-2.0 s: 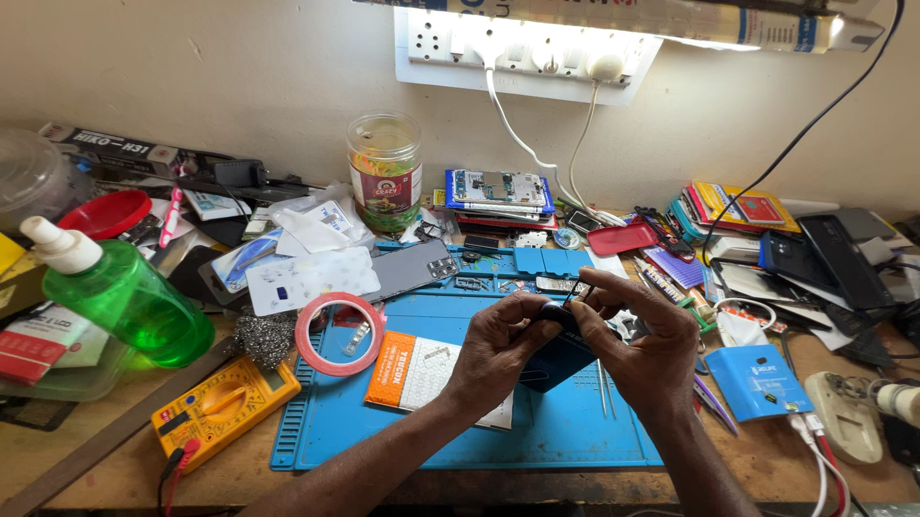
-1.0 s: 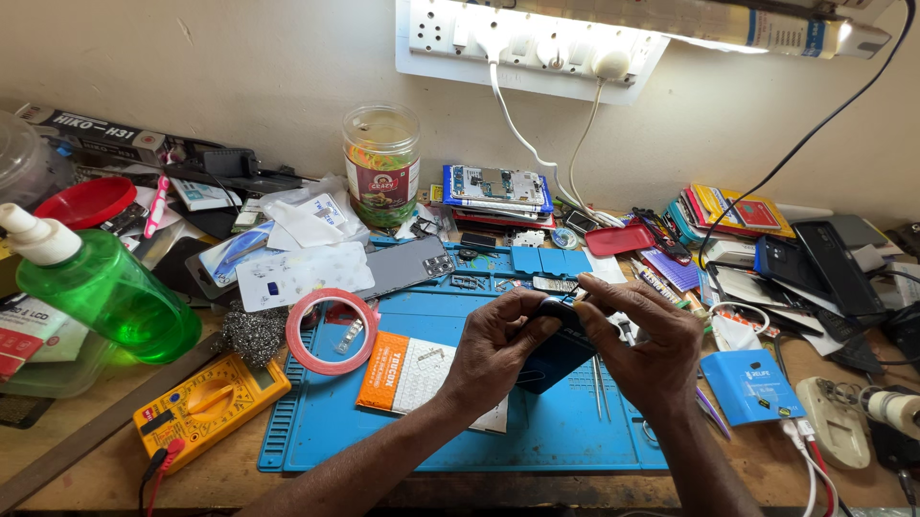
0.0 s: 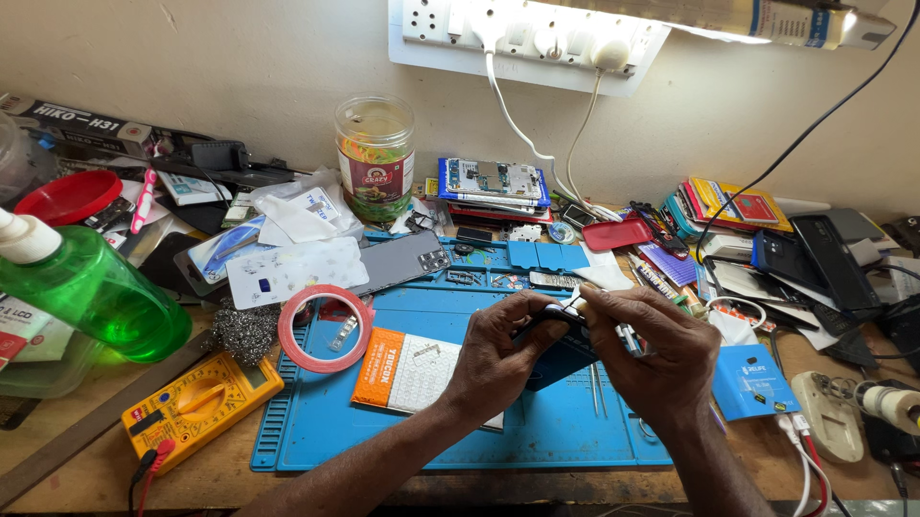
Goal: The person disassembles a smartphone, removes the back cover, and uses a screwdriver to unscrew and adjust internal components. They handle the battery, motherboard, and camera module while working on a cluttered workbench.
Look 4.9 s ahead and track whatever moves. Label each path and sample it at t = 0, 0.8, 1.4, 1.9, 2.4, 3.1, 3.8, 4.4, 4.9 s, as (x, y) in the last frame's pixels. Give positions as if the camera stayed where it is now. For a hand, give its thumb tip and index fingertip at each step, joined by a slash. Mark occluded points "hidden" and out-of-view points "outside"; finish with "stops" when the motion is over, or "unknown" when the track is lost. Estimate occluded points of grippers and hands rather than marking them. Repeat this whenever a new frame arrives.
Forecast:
smartphone with back cover off: (562, 349) (491, 357) (480, 382) (480, 402) (537, 302) (575, 324) (511, 387) stops
flat orange and white box: (424, 376) (424, 376) (424, 376) (424, 376) (424, 376) (502, 387) (496, 408) (452, 406) (452, 406)
precision screwdriver: hidden hidden hidden hidden hidden hidden hidden (668, 343) (534, 260)
small SIM card tray: (574, 300) (585, 327) hidden hidden hidden hidden hidden hidden hidden
left hand: (559, 329)/(567, 319) (581, 336)/(568, 340) (577, 348)/(567, 354) (575, 364)/(566, 370) (566, 234)/(567, 238) (490, 415)/(484, 351) (491, 432)/(485, 353) (476, 302)/(477, 257) (452, 247)/(451, 233)
right hand: (586, 314)/(588, 284) (603, 327)/(599, 323) (581, 374)/(581, 338) (561, 401)/(575, 354) (578, 379)/(592, 327) (618, 357)/(625, 333) (632, 339)/(632, 324) (671, 342)/(676, 336) (522, 275)/(557, 220)

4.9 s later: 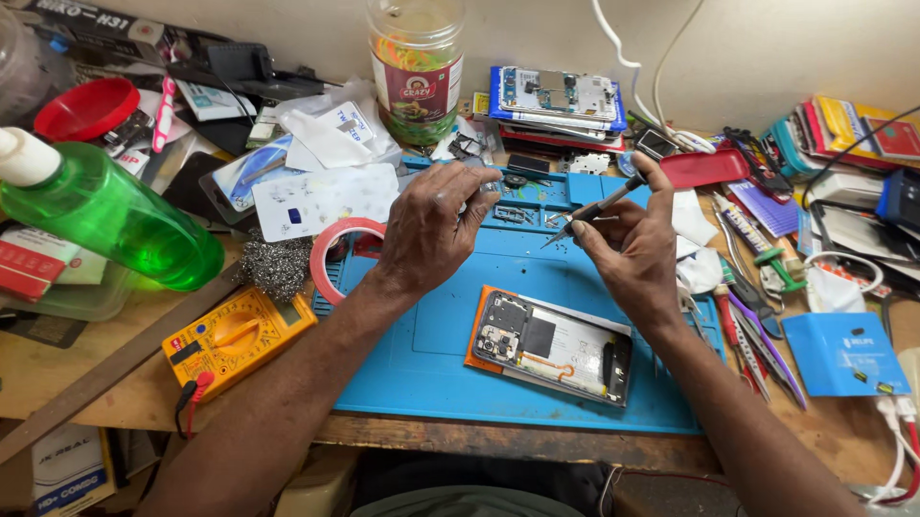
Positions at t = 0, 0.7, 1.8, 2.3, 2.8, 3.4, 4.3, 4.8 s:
precision screwdriver: (597, 210) (600, 215) (552, 254) (551, 256) (527, 274) (513, 264) (520, 259) (523, 262)
left hand: (495, 195)/(494, 175) (485, 247)/(483, 238) (476, 292)/(484, 284) (477, 293)/(484, 286) (484, 315)/(480, 291) (489, 322)/(483, 292) stops
right hand: (578, 228)/(634, 159) (580, 235)/(644, 167) (537, 277)/(585, 209) (537, 277)/(585, 210) (518, 293)/(545, 234) (503, 263)/(513, 225) (511, 258)/(518, 205) (514, 277)/(523, 214)

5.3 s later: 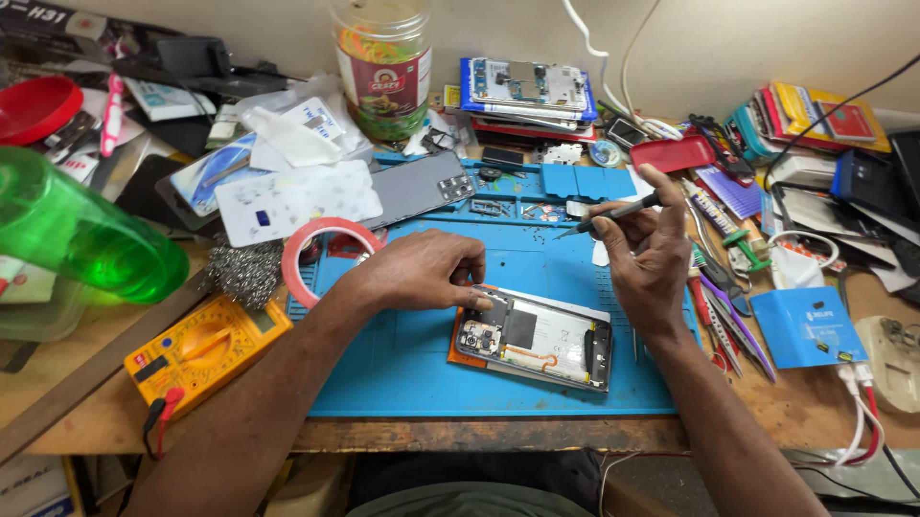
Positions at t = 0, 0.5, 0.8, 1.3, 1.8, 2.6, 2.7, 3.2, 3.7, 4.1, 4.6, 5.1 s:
precision screwdriver: (609, 215) (614, 215) (601, 237) (549, 269) (559, 271) stops
right hand: (598, 221)/(642, 170) (604, 219)/(646, 168) (588, 240)/(635, 183) (533, 271)/(571, 213) (546, 270)/(583, 218) (542, 272)/(579, 217) (541, 270)/(578, 217) (543, 271)/(578, 218) (543, 270)/(579, 217) (543, 271)/(579, 219) (546, 271)/(585, 218) (547, 272)/(589, 218)

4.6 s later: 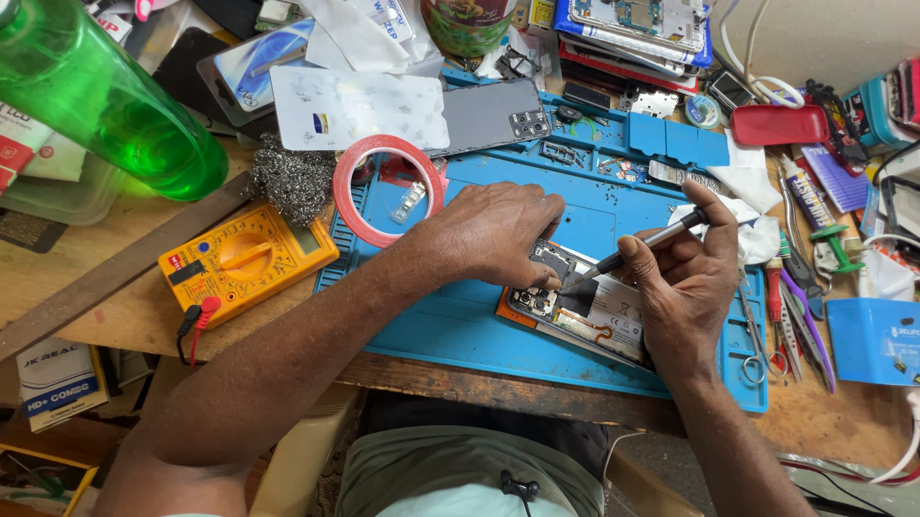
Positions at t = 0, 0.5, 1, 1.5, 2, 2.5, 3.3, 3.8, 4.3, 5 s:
precision screwdriver: (640, 248) (642, 249) (639, 249) (642, 248) (646, 249) (640, 251) (636, 250) (628, 246) (626, 247) (635, 284)
left hand: (546, 287)/(538, 233) (543, 283)/(537, 234) (544, 283)/(539, 233) (542, 283)/(539, 234) (543, 282)/(540, 235) (541, 280)/(539, 234) (547, 271)/(547, 239) (538, 269)/(536, 245) stops
right hand: (624, 244)/(685, 190) (627, 246)/(692, 191) (626, 244)/(687, 189) (627, 243)/(691, 191) (629, 245)/(695, 189) (625, 242)/(683, 190) (622, 241)/(673, 190) (612, 236)/(661, 189) (611, 236)/(664, 187) (609, 282)/(685, 246)

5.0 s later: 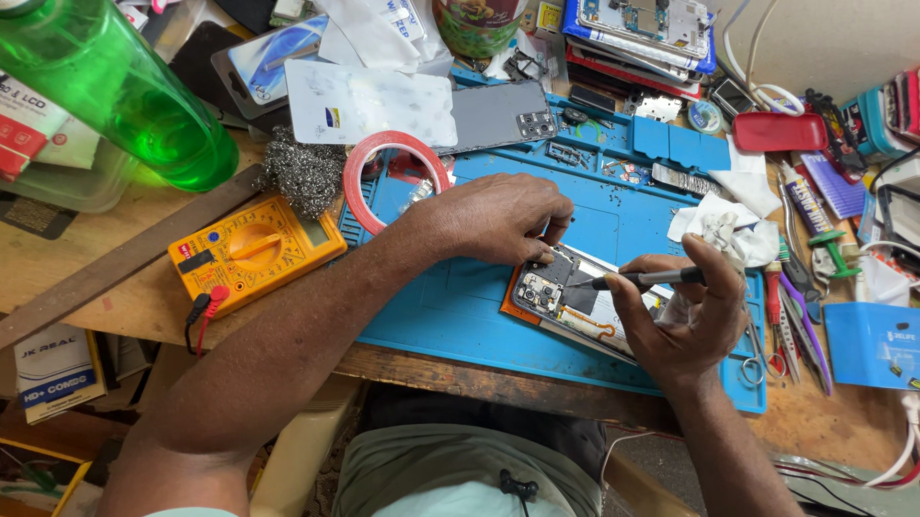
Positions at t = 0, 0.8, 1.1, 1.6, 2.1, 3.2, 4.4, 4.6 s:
precision screwdriver: (640, 279) (606, 267) (622, 262) (603, 265) (622, 264) (804, 184) (662, 227) (651, 226)
left hand: (544, 267)/(541, 244) (549, 269)/(548, 237) (548, 269)/(545, 238) (548, 269)/(544, 237) (553, 270)/(547, 237) (556, 270)/(545, 238) (555, 244)/(545, 226) (554, 244)/(544, 230)
right hand: (613, 278)/(689, 241) (593, 279)/(608, 231) (594, 258)/(637, 222) (580, 289)/(605, 232) (586, 273)/(623, 226) (764, 191)/(886, 139) (664, 219)/(708, 177) (651, 219)/(694, 178)

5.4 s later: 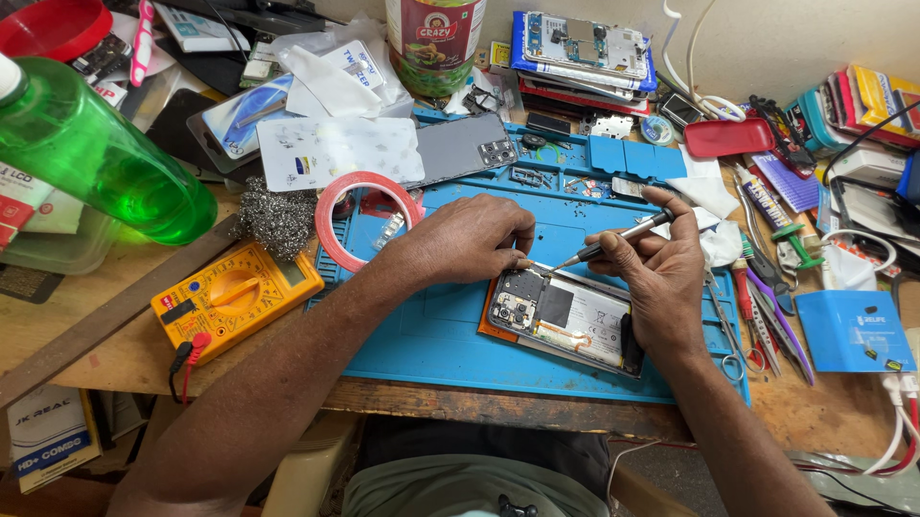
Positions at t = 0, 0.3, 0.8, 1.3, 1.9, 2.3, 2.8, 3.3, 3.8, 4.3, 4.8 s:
precision screwdriver: (614, 241) (614, 241) (588, 254) (577, 247) (586, 251) (577, 245) (704, 177) (657, 196) (632, 254) (618, 278) (615, 279)
left hand: (524, 268)/(516, 255) (525, 269)/(517, 256) (525, 296)/(519, 264) (524, 292)/(518, 261) (525, 295)/(518, 262) (523, 296)/(520, 264) (536, 282)/(525, 253) (555, 199)/(527, 196) (527, 280)/(522, 232) stops
right hand: (606, 238)/(643, 197) (607, 239)/(646, 196) (575, 268)/(603, 213) (558, 257)/(574, 195) (565, 260)/(577, 199) (561, 260)/(577, 192) (677, 184)/(744, 127) (646, 199)/(696, 144) (621, 252)/(663, 196) (602, 278)/(653, 226) (598, 279)/(646, 228)

